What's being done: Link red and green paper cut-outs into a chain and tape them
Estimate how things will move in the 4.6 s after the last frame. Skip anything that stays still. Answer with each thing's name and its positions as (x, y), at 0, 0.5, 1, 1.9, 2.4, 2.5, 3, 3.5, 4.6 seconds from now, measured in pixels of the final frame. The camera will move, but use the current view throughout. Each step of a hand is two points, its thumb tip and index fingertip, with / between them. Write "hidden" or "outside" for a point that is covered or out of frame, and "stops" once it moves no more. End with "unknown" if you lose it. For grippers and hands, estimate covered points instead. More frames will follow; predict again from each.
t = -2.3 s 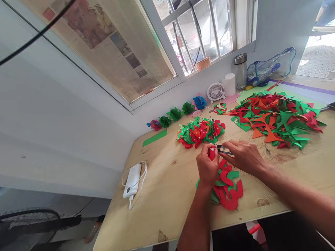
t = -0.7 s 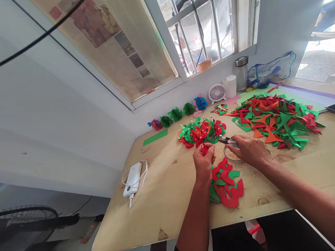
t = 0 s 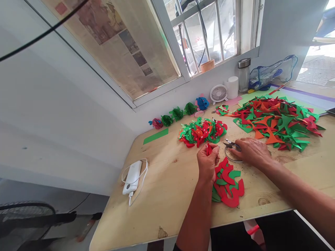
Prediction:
red paper cut-out chain: (209, 149) (210, 150) (211, 150) (216, 151) (217, 152) (217, 152) (217, 152) (219, 153) (220, 153)
left hand: (220, 145)/(217, 148) (220, 146)/(218, 148) (222, 147)/(220, 148) (226, 149)/(225, 151) (227, 150)/(226, 152) (227, 150)/(226, 152) stops
right hand: (230, 149)/(238, 149) (234, 145)/(241, 146) (232, 145)/(237, 145) (226, 147)/(228, 153) (227, 149)/(229, 154) (227, 149)/(229, 154) (227, 149)/(229, 154) (228, 145)/(230, 150) (227, 147)/(229, 151)

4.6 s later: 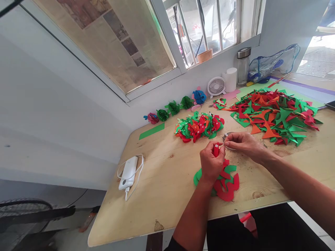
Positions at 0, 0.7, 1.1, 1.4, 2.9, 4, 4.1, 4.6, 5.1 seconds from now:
red paper cut-out chain: (216, 149) (213, 149) (212, 148) (213, 149) (216, 144) (219, 143) stops
left hand: (225, 148)/(224, 146) (221, 145)/(221, 147) (221, 145)/(218, 143) (220, 145)/(217, 141) (224, 147)/(214, 134) (229, 150)/(221, 136) (228, 150)/(222, 137) (224, 148)/(221, 139) (225, 147)/(223, 140)
right hand: (223, 143)/(225, 146) (223, 142)/(226, 145) (224, 140)/(224, 141) (224, 140)/(223, 139) (220, 133)/(220, 127) (221, 131)/(223, 125) (221, 132)/(223, 125) (220, 134)/(221, 128) (220, 133)/(221, 127)

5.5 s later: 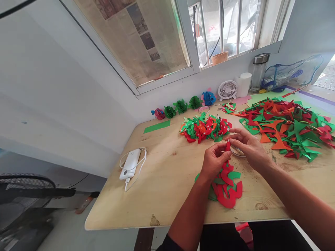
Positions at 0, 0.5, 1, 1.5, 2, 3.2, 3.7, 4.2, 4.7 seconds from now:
red paper cut-out chain: (227, 148) (227, 147) (227, 147) (228, 153) (230, 156) (229, 156) (229, 156) (228, 156) (226, 156)
left hand: (235, 152)/(232, 146) (233, 151)/(231, 145) (232, 150)/(231, 145) (231, 149)/(230, 145) (232, 149)/(231, 148) (234, 155)/(231, 155) stops
right hand: (229, 139)/(229, 132) (229, 138)/(229, 132) (229, 139)/(228, 132) (229, 140)/(228, 132) (227, 141)/(228, 134) (228, 141)/(227, 136) (228, 141)/(226, 136) (227, 142)/(226, 137) (225, 144)/(224, 138)

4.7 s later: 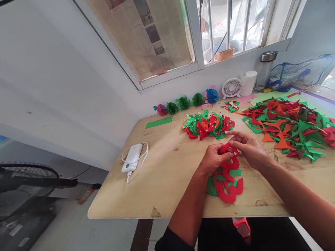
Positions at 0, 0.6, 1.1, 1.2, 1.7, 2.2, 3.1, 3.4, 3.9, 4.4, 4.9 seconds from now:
red paper cut-out chain: (229, 153) (226, 155) (224, 154) (224, 154) (222, 152) (221, 149) stops
left hand: (238, 154)/(233, 155) (228, 144)/(228, 148) (225, 142)/(226, 147) (225, 142)/(226, 147) (222, 141)/(223, 146) (221, 140)/(221, 144) (223, 141)/(224, 145) (223, 141)/(224, 146) (224, 142)/(224, 145) (227, 145)/(226, 146) (227, 145)/(225, 145)
right hand: (228, 141)/(227, 135) (228, 141)/(226, 135) (227, 142)/(225, 135) (227, 142)/(225, 135) (227, 142)/(227, 136) (225, 142)/(226, 141) (226, 144)/(225, 146) stops

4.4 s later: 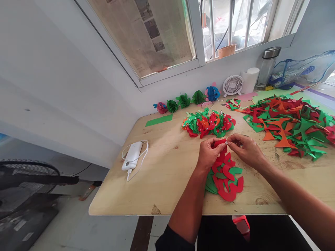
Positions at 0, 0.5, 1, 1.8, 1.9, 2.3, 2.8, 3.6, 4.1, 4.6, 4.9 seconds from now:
left hand: (228, 143)/(226, 144) (228, 143)/(226, 143) (228, 143)/(225, 145) (227, 145)/(227, 147) (227, 145)/(227, 147) (228, 145)/(227, 148) (228, 143)/(227, 145) (228, 143)/(228, 143) (232, 147)/(230, 145) stops

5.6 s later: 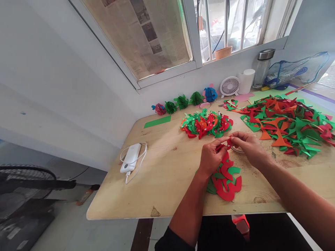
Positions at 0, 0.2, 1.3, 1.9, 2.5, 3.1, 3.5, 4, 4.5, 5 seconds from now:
left hand: (229, 147)/(232, 138) (227, 147)/(233, 138) (223, 150)/(229, 140) (226, 150)/(229, 139) (224, 150)/(227, 139) (224, 149)/(228, 140) (226, 151)/(229, 140) (223, 140)/(219, 137) (226, 141)/(220, 137) (227, 142)/(222, 138)
right hand: (229, 138)/(229, 141) (229, 138)/(228, 140) (229, 139)/(227, 136) (231, 135)/(228, 134) (229, 136)/(229, 139) (229, 134)/(228, 139) (229, 134)/(230, 140) (229, 136)/(229, 137) (225, 141)/(224, 143) (227, 141)/(226, 143)

